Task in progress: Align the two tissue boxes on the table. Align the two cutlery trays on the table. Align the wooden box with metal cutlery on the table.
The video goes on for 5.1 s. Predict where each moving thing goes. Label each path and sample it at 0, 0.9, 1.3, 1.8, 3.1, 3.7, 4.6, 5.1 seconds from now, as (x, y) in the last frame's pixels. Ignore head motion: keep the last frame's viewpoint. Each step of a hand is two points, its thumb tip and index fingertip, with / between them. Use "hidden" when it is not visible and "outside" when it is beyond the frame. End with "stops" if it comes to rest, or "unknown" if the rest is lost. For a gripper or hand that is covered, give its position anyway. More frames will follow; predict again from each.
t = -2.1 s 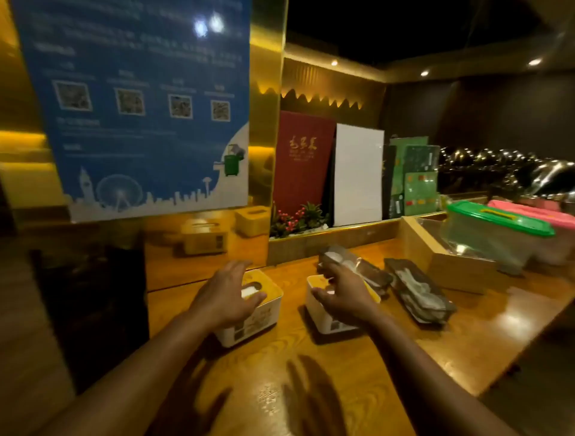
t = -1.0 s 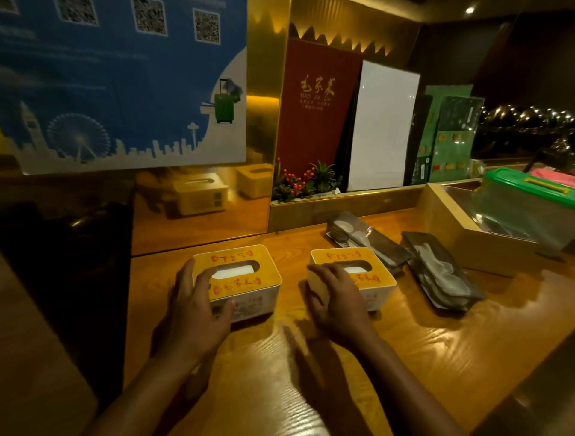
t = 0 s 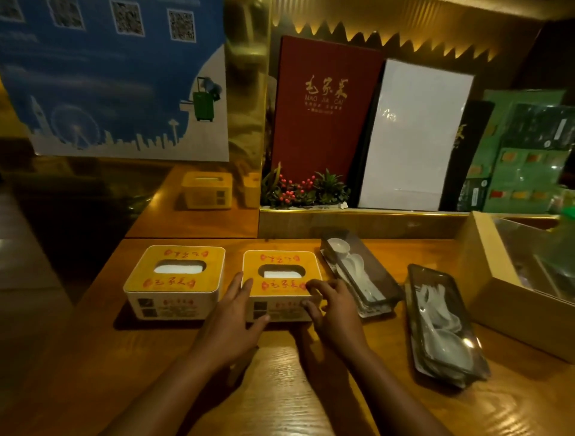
grey cutlery tray with white spoons and small dish: (359, 274) (351, 278) (346, 294) (360, 296) (361, 302) stops
grey cutlery tray with white spoons and ladle: (444, 324) (444, 324) (444, 324) (440, 320) (419, 294) stops
wooden cutlery box with clear lid: (521, 279) (521, 279) (521, 279) (521, 279) (527, 282) (498, 273) (497, 275) (489, 280)
left hand: (269, 313)/(251, 271) (369, 310)/(349, 287) (368, 324)/(349, 302) (396, 323)/(381, 302) outside/(547, 280) outside/(539, 273) (521, 303)/(479, 252) (492, 303)/(463, 252)
right hand: (304, 300)/(306, 284) (366, 330)/(360, 295) (383, 373)/(367, 331) (467, 383)/(460, 327) (563, 262)/(556, 246) (559, 258)/(553, 250) outside outside

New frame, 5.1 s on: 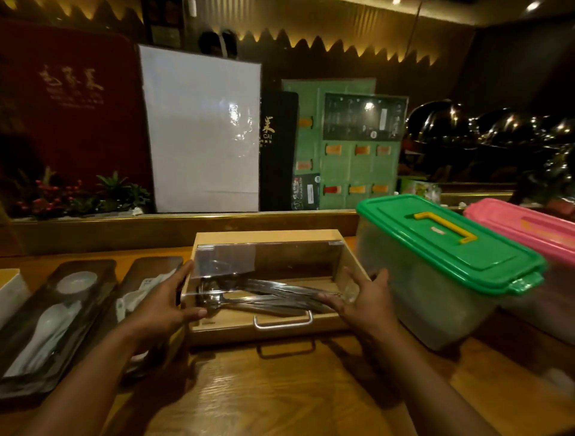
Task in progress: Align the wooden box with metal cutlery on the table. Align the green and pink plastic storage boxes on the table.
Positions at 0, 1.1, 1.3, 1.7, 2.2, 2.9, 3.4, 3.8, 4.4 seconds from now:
wooden cutlery box with clear lid: (271, 286) (287, 286) stops
plastic storage box with green lid: (442, 265) (406, 263) (401, 261) (399, 260) (415, 261) (427, 264) stops
left hand: (203, 317)/(193, 258) (550, 312)/(453, 250) (517, 300)/(433, 247) (479, 290)/(420, 243) (510, 279)/(459, 233) outside outside outside outside
right hand: (321, 294)/(345, 268) (530, 285)/(520, 259) (523, 292)/(519, 264) (517, 289)/(509, 260) (568, 277)/(568, 244) outside outside outside outside

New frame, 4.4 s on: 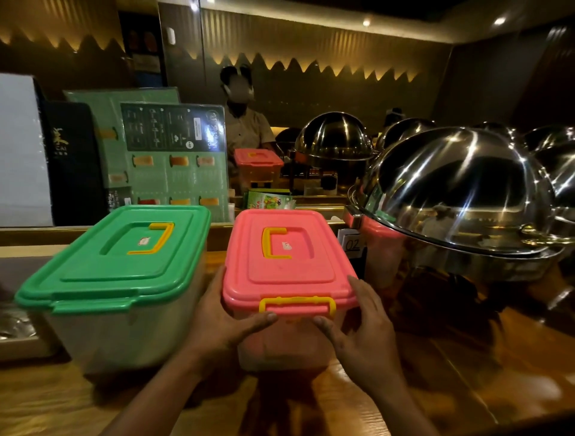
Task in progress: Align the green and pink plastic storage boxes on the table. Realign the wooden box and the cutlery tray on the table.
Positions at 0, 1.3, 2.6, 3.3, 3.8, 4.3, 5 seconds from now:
wooden cutlery box with clear lid: (22, 306) (22, 306) (22, 306) (22, 306) (22, 306) (22, 306) (4, 306)
plastic storage box with green lid: (124, 283) (124, 283) (136, 276) (189, 256) (192, 256) (189, 256) (131, 252)
plastic storage box with pink lid: (286, 280) (303, 251) (302, 246) stops
left hand: (276, 321)/(249, 261) (304, 272)/(271, 234) (62, 317)/(97, 241) (148, 284)/(155, 227) (157, 283)/(160, 226) (108, 291)/(118, 221) outside
right hand: (317, 317)/(351, 274) (337, 272)/(361, 241) (116, 305)/(183, 265) (190, 272)/(237, 249) (193, 271)/(239, 247) (181, 262)/(217, 249) (1, 324)/(28, 291)

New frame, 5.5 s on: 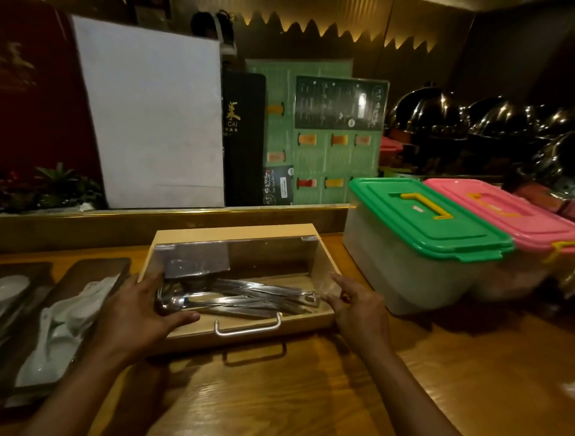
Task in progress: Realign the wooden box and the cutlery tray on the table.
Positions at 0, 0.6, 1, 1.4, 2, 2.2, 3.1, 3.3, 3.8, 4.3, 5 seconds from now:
grey cutlery tray with white spoons and small dish: (13, 306) (13, 306) (13, 306) (13, 306) (13, 306) (13, 306) (13, 306) (13, 306) (13, 306) (13, 306) outside
grey cutlery tray with white spoons and ladle: (65, 328) (65, 328) (65, 328) (65, 328) (65, 328) (91, 318) (165, 308) (187, 303) (201, 294) stops
wooden cutlery box with clear lid: (241, 284) (289, 268) (291, 266) (293, 265) (311, 262) stops
left hand: (200, 317)/(175, 264) (264, 286)/(236, 246) (270, 286)/(240, 245) (276, 285)/(240, 246) (177, 313)/(152, 272) (86, 330)/(70, 295) (128, 334)/(125, 289) (155, 329)/(151, 282) (176, 317)/(176, 275) (179, 312)/(176, 272) outside
right hand: (325, 296)/(332, 272) (370, 282)/(376, 265) (376, 283)/(378, 261) (381, 285)/(377, 261) (269, 289)/(269, 267) (171, 319)/(181, 290) (152, 354)/(162, 311) (180, 371)/(189, 323) (198, 350)/(202, 314) (198, 339)/(203, 304) outside

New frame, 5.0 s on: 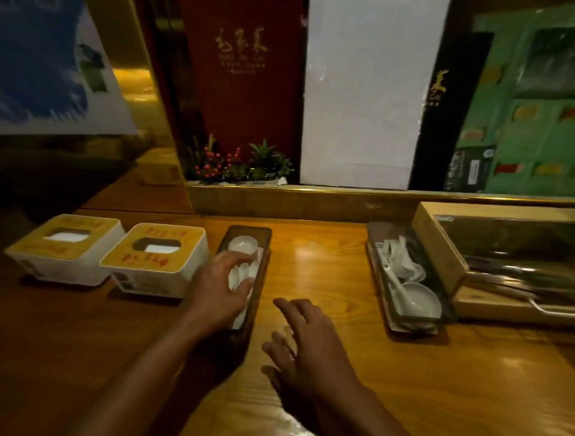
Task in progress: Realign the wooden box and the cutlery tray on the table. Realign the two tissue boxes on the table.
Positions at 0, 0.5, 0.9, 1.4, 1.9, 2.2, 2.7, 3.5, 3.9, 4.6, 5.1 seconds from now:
white tissue box with yellow lid: (157, 258) (157, 258) (157, 258) (157, 258) (157, 258) (157, 258) (157, 258) (169, 258) (219, 256) (287, 238) (295, 238)
grey cutlery tray with white spoons and small dish: (241, 277) (250, 285) (308, 283) (341, 278) (347, 275) stops
left hand: (253, 277)/(254, 252) (231, 293)/(224, 253) (293, 302)/(289, 255) (334, 295)/(328, 252) (337, 291)/(331, 248) (338, 291)/(330, 248) (339, 287)/(327, 245) (141, 265)/(136, 234) (176, 279)/(183, 240) (251, 250)/(256, 217) (259, 249)/(263, 215)
right hand: (265, 345)/(274, 297) (239, 337)/(260, 294) (320, 337)/(334, 306) (350, 322)/(362, 289) (352, 328)/(366, 297) (355, 319)/(368, 288) (346, 316)/(369, 281) (156, 283)/(175, 247) (218, 272)/(233, 248) (295, 248)/(311, 229) (300, 249)/(318, 229)

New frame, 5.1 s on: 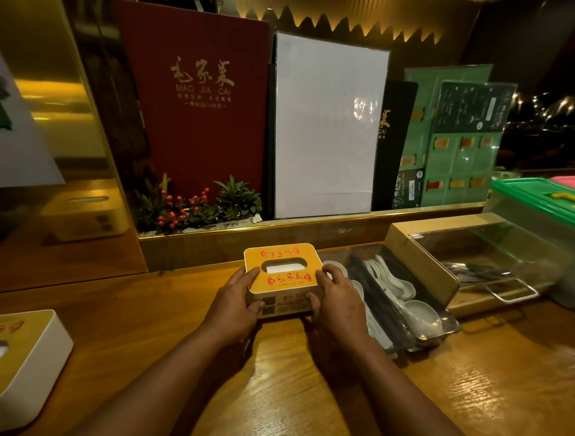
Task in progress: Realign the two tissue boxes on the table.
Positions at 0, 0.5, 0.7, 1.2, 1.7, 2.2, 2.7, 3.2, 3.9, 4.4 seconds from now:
white tissue box with yellow lid: (27, 364) (27, 364) (27, 364) (2, 366) (135, 318) (202, 290) (214, 287) stops
left hand: (261, 303)/(257, 262) (231, 306)/(222, 263) (158, 312)/(159, 280) outside (76, 357)/(66, 306) (168, 311)/(155, 269) (184, 307)/(170, 266) (186, 310)/(171, 268) (186, 310)/(169, 268) (190, 314)/(172, 272)
right hand: (308, 292)/(318, 267) (285, 296)/(293, 272) (198, 321)/(204, 301) outside (127, 345)/(145, 307) (217, 311)/(229, 295) (231, 305)/(242, 289) stops

